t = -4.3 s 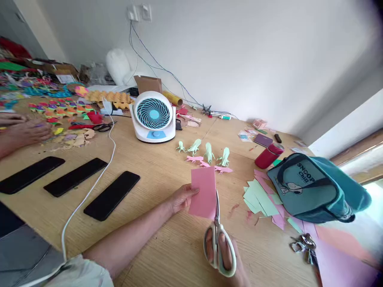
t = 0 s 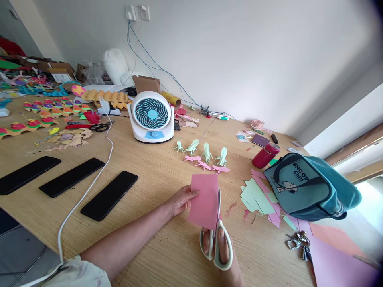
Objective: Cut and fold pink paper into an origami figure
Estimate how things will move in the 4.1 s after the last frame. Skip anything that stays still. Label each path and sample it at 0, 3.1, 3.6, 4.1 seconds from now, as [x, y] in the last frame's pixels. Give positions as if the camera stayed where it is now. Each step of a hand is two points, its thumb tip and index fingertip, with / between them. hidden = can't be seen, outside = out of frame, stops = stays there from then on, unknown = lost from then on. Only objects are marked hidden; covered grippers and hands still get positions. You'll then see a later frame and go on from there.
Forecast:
pink paper piece: [204, 201] [208, 210] stops
left hand: [200, 192]/[204, 190] [205, 201]/[208, 198] stops

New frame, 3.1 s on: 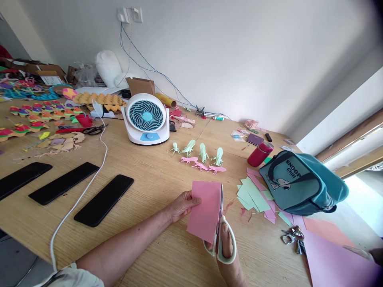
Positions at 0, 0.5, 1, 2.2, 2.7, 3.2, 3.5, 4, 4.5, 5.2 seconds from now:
white-handled scissors: [221, 226] [221, 226] [222, 226] [252, 212] [259, 217] [269, 237] stops
pink paper piece: [205, 210] [205, 211] [205, 211] [203, 202] [203, 203] [203, 205] [204, 206] [195, 205] [200, 199] [204, 195]
pink paper piece: hidden hidden hidden hidden hidden hidden hidden [211, 206] [226, 203] [252, 212]
left hand: [201, 201]/[205, 198] [202, 202]/[206, 199] [202, 202]/[206, 200] [199, 195]/[201, 194] [198, 194]/[201, 194] [200, 196]/[203, 195] [202, 198]/[204, 198] [199, 194]/[202, 201] [197, 190]/[199, 195] [198, 190]/[198, 190]

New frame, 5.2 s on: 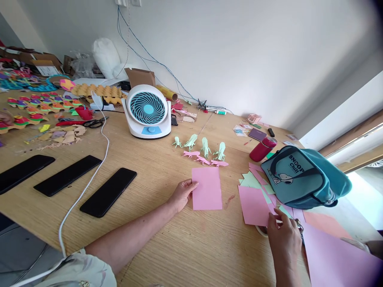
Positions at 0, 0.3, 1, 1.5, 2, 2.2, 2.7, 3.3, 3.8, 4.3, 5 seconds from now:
pink paper piece: [207, 189] [207, 189] [210, 200] [211, 202] [210, 209] [212, 205] [212, 201] [213, 201] [214, 203] stops
left hand: [201, 184]/[201, 184] [202, 184]/[201, 183] [204, 191]/[207, 183] [205, 194]/[207, 182] [206, 195]/[207, 193] [204, 194]/[204, 193] [204, 195]/[205, 193] [205, 197]/[206, 195] [205, 199]/[207, 197] stops
right hand: [272, 213]/[274, 209] [244, 209]/[244, 203] [229, 215]/[228, 213] [231, 216]/[229, 217] [230, 213]/[230, 218] [235, 207]/[234, 200] [225, 210]/[224, 220] [231, 208]/[226, 215] [229, 209]/[229, 217] [229, 209]/[228, 218] [226, 210]/[230, 226]

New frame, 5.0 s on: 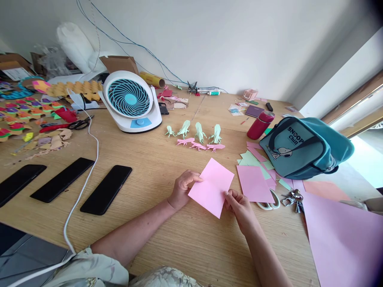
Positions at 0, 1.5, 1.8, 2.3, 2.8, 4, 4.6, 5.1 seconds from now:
pink paper piece: [212, 187] [211, 187] [207, 181] [206, 180] [213, 194] stops
left hand: [202, 185]/[204, 183] [204, 181]/[198, 187] [201, 177]/[199, 183] [200, 176]/[196, 182] [207, 189]/[199, 194] [207, 192]/[195, 193] stops
right hand: [224, 191]/[229, 205] [218, 199]/[229, 210] [217, 198]/[222, 208] [218, 202]/[225, 212] [227, 192]/[231, 202] [238, 186]/[236, 189] [231, 189]/[236, 198] [229, 191]/[235, 202]

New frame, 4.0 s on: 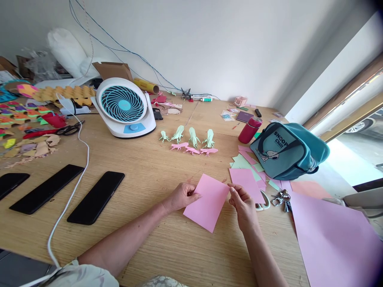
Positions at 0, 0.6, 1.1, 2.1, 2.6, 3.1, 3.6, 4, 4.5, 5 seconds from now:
pink paper piece: [207, 203] [207, 202] [207, 200] [205, 186] [208, 190] [210, 193] [208, 184] [211, 185] [203, 193] [201, 197]
left hand: [201, 196]/[189, 197] [201, 195]/[189, 197] [201, 194]/[189, 197] [195, 181]/[195, 184] [192, 189]/[202, 179] [197, 192]/[201, 190] [193, 189]/[200, 184] [190, 186]/[199, 178] [188, 174]/[189, 167] [193, 183]/[197, 178]
right hand: [230, 188]/[229, 191] [224, 192]/[229, 201] [222, 194]/[228, 204] [214, 196]/[218, 182] [220, 195]/[217, 185] [228, 194]/[221, 192] [219, 197]/[216, 189] [221, 197]/[218, 189] [217, 203]/[212, 195] [213, 206]/[208, 203]

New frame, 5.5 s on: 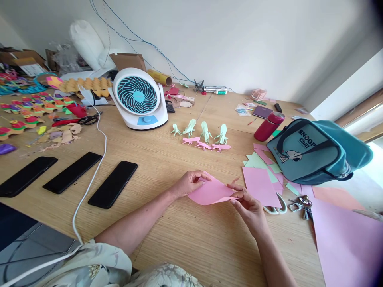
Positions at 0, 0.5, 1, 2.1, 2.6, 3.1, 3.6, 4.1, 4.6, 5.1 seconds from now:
pink paper piece: [212, 192] [213, 194] [214, 191] [216, 211] [216, 206] [222, 205] [221, 202] [220, 201] [228, 201] [232, 204]
left hand: [207, 183]/[213, 182] [208, 187]/[216, 188] [213, 193]/[214, 190] [210, 198]/[220, 211] [212, 194]/[225, 205] [234, 210]/[223, 207] [224, 195]/[220, 198] [224, 194]/[220, 197] [227, 197]/[221, 200] [226, 199]/[222, 206]
right hand: [231, 200]/[231, 201] [230, 197]/[229, 197] [224, 203]/[224, 204] [236, 213]/[230, 211] [231, 215]/[229, 213] [234, 204]/[234, 207] [240, 200]/[241, 204] [241, 199]/[242, 199] [244, 197]/[239, 196] [251, 196]/[249, 193]

